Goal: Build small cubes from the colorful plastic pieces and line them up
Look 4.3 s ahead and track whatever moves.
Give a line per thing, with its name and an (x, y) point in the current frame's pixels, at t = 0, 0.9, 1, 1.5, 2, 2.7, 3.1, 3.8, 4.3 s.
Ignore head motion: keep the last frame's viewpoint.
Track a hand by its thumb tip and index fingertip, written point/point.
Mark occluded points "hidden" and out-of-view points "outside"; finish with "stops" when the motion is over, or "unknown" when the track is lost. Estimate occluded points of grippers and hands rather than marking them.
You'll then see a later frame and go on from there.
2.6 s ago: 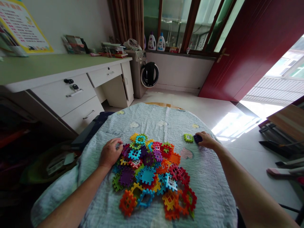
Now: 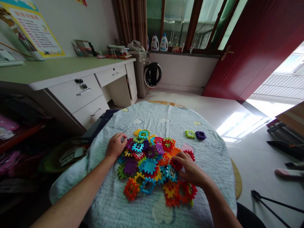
red lattice plastic piece: (176, 165) (180, 165) (189, 155) (189, 155) (189, 155) (184, 134) (180, 132) stops
right hand: (177, 170)/(171, 163) (183, 171)/(180, 161) (188, 162)/(186, 152) (189, 161)/(185, 150) (192, 162)/(186, 149) (185, 139)/(183, 133) (183, 137)/(180, 127) (181, 137)/(178, 131) (181, 136)/(178, 128)

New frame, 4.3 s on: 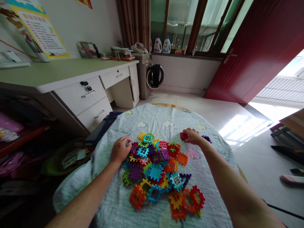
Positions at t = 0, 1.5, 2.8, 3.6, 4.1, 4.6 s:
lime green plastic piece: (173, 149) (178, 156) (178, 157) (178, 156) (179, 156) (180, 156)
red open-frame plastic piece: (175, 149) (180, 156) (183, 155) (184, 152) stops
right hand: (186, 141)/(182, 133) (183, 155)/(185, 156) (179, 161)/(178, 154) (177, 163)/(178, 154) (180, 162)/(179, 153) (182, 162)/(180, 153)

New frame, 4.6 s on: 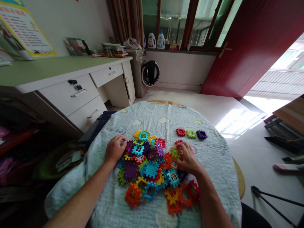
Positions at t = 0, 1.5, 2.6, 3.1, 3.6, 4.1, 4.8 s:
lime green plastic piece: (176, 152) (194, 145) (170, 131) stops
right hand: (178, 158)/(176, 149) (192, 148)/(196, 143) (173, 135)/(173, 125) (167, 133)/(166, 130) (175, 139)/(172, 134) (183, 151)/(180, 148) (185, 148)/(182, 148)

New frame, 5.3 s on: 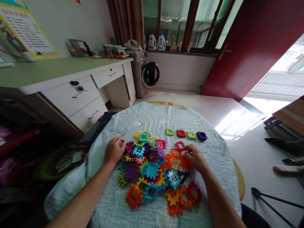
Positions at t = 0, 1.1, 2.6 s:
orange lattice plastic piece: (177, 154) (190, 151) (192, 149)
right hand: (186, 153)/(182, 152) (193, 149)/(189, 148) (189, 158)/(189, 159)

